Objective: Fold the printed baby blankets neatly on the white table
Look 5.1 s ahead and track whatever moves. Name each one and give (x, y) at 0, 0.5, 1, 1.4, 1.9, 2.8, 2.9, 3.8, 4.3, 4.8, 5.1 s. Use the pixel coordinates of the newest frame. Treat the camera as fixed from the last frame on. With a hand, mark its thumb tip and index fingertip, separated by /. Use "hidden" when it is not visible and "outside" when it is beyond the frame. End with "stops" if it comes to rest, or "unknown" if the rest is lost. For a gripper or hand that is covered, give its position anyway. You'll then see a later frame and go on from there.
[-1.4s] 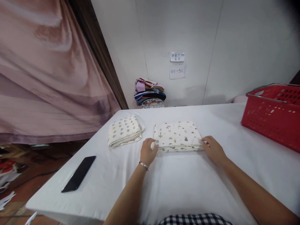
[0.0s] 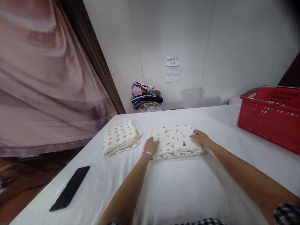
left hand: (157, 141)/(153, 137) (158, 143)/(152, 139) (166, 140)/(160, 134) (166, 142)/(161, 136) (160, 146)/(156, 140) (158, 155)/(151, 151) (156, 154)/(150, 149) (201, 156)/(198, 156) (199, 153)/(198, 158) (199, 153)/(200, 157) (203, 156)/(201, 156)

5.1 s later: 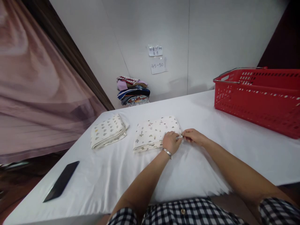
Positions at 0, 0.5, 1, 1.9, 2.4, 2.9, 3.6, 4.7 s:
left hand: (181, 137)/(180, 138) (179, 135)/(179, 138) (180, 137)/(180, 138) (181, 139)/(180, 140) (162, 143)/(161, 142) (137, 146)/(138, 149) (137, 145)/(135, 142) (137, 143)/(135, 142)

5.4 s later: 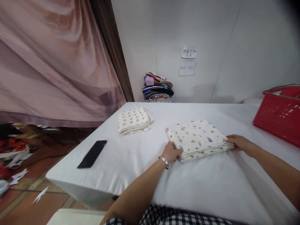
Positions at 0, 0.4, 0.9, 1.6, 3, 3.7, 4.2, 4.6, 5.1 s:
left hand: (183, 151)/(176, 147) (183, 151)/(177, 149) (180, 149)/(176, 149) (167, 129)/(167, 129) (183, 140)/(178, 131) unknown
right hand: (226, 139)/(225, 137) (201, 132)/(198, 127) (196, 129)/(197, 125) (195, 129)/(196, 125) (193, 129)/(193, 125) (195, 125)/(196, 121) (192, 134)/(191, 128) (192, 142)/(189, 134) (192, 141)/(190, 134)

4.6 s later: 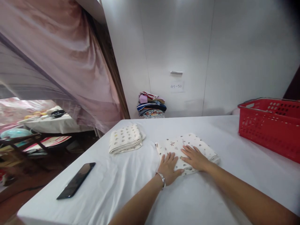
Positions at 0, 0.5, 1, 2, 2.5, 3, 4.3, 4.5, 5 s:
right hand: (182, 158)/(180, 150) (183, 157)/(181, 150) (172, 150)/(171, 144) (164, 146)/(163, 140) (195, 143)/(196, 138) (205, 148)/(206, 143) (210, 158)/(207, 157) (213, 161)/(208, 159) (213, 162)/(208, 160)

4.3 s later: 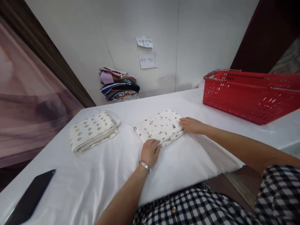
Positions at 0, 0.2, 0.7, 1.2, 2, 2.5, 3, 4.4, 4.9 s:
folded white baby blanket with small animal print: (160, 128) (160, 128) (160, 128) (160, 128) (163, 130) (165, 129) (156, 120) stops
left hand: (160, 145)/(161, 142) (161, 146)/(161, 142) (160, 147)/(162, 146) (160, 148)/(162, 148) (140, 135)/(134, 133) (143, 131)/(135, 130) unknown
right hand: (183, 128)/(181, 128) (186, 129)/(182, 129) (186, 130)/(182, 130) (169, 127)/(166, 122) (173, 117)/(173, 111) (172, 116)/(172, 115) (170, 115)/(175, 111) (162, 129)/(160, 131) (161, 129)/(160, 130)

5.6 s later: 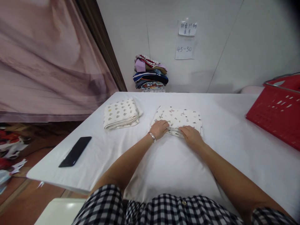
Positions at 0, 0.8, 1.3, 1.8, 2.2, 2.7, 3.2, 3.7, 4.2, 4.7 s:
left hand: (168, 130)/(169, 128) (167, 130)/(169, 129) (170, 132)/(172, 129) (170, 131)/(171, 129) (171, 133)/(172, 129) (171, 132)/(172, 129) (170, 132)/(171, 128) (166, 132)/(166, 126) (160, 129)/(162, 125) (160, 128)/(162, 127)

